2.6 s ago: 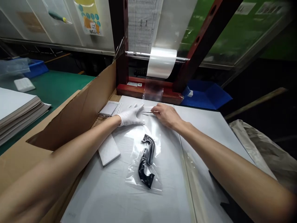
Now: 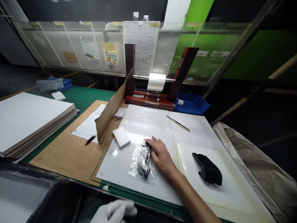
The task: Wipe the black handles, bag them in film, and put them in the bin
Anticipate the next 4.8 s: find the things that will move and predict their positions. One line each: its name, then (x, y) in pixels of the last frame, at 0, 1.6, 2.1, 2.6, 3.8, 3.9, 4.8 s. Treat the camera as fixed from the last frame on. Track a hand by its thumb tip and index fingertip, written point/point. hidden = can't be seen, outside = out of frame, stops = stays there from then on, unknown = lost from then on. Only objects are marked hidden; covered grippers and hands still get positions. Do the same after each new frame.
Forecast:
film-wrapped pair of black handles: (144, 159) outside hidden hidden outside outside hidden
white sponge pad: (122, 137) (122, 137) (122, 137) (122, 137) (122, 137) (119, 134) (124, 194)
curved black handle: hidden hidden hidden (206, 170) (88, 182) (85, 174) (100, 195)
left hand: (128, 207)/(138, 202) outside unknown

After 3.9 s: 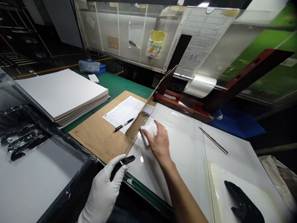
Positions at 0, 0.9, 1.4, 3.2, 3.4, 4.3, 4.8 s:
white sponge pad: (148, 132) (152, 200) (150, 198) (150, 182) (157, 179) (155, 205) (156, 204)
curved black handle: (121, 164) (131, 190) (137, 206) (142, 189) (143, 188) (159, 219) (161, 218)
right hand: (144, 132)/(149, 127) (166, 205)/(164, 189) (159, 203)/(151, 191) (162, 195)/(151, 183) (164, 195)/(155, 178) (177, 211)/(166, 192) (177, 213)/(165, 192)

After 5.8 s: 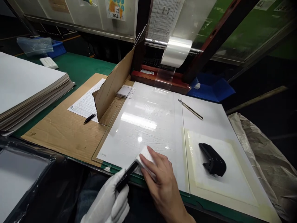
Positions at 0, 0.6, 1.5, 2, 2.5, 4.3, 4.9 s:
white sponge pad: (147, 159) (135, 171) (151, 175) (135, 170) (124, 173) (123, 118) (123, 118)
curved black handle: (126, 176) (119, 187) (130, 177) (117, 186) (110, 193) outside (219, 179)
left hand: (130, 171)/(132, 185) (130, 177)/(133, 184) (135, 196)/(137, 188) (129, 178)/(131, 180) (128, 190)/(128, 178) unknown
right hand: (145, 174)/(135, 162) (142, 179)/(131, 168) (160, 185)/(147, 161) (132, 194)/(121, 183) (126, 194)/(115, 183) (217, 204)/(216, 202) unknown

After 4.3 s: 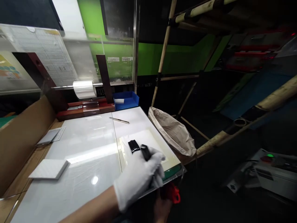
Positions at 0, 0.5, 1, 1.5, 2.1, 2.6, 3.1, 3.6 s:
curved black handle: (147, 155) (116, 166) (91, 175) (68, 184) (49, 199) (77, 168) (85, 164) (85, 164)
roll of clear film: (84, 89) (84, 89) (84, 89) (84, 89) (91, 89) (77, 92) (86, 90) (86, 90)
left hand: (165, 150)/(166, 160) (215, 177)/(214, 173) unknown

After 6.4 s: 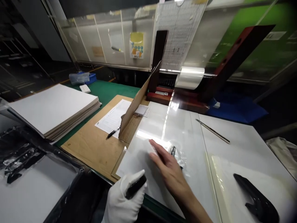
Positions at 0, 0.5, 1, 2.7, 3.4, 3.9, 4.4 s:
white sponge pad: (151, 151) (170, 191) (163, 198) (156, 180) (164, 187) (166, 218) hidden
curved black handle: (136, 186) (154, 200) (140, 218) (141, 193) (145, 195) outside outside
left hand: (143, 184)/(142, 174) (166, 205)/(171, 197) (150, 222)/(149, 199) (135, 188)/(140, 182) (138, 184)/(146, 180) (145, 195)/(153, 195) (147, 188)/(152, 187)
right hand: (150, 151)/(149, 139) (169, 218)/(162, 196) (154, 215)/(154, 191) (148, 201)/(141, 190) (159, 205)/(152, 184) (172, 213)/(163, 195) unknown

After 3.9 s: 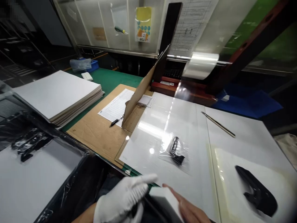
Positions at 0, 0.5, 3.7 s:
white sponge pad: (165, 199) hidden (151, 173)
curved black handle: (149, 204) (152, 207) (139, 193)
left hand: (147, 179)/(154, 180) (149, 173)/(153, 173) (153, 191)/(153, 177)

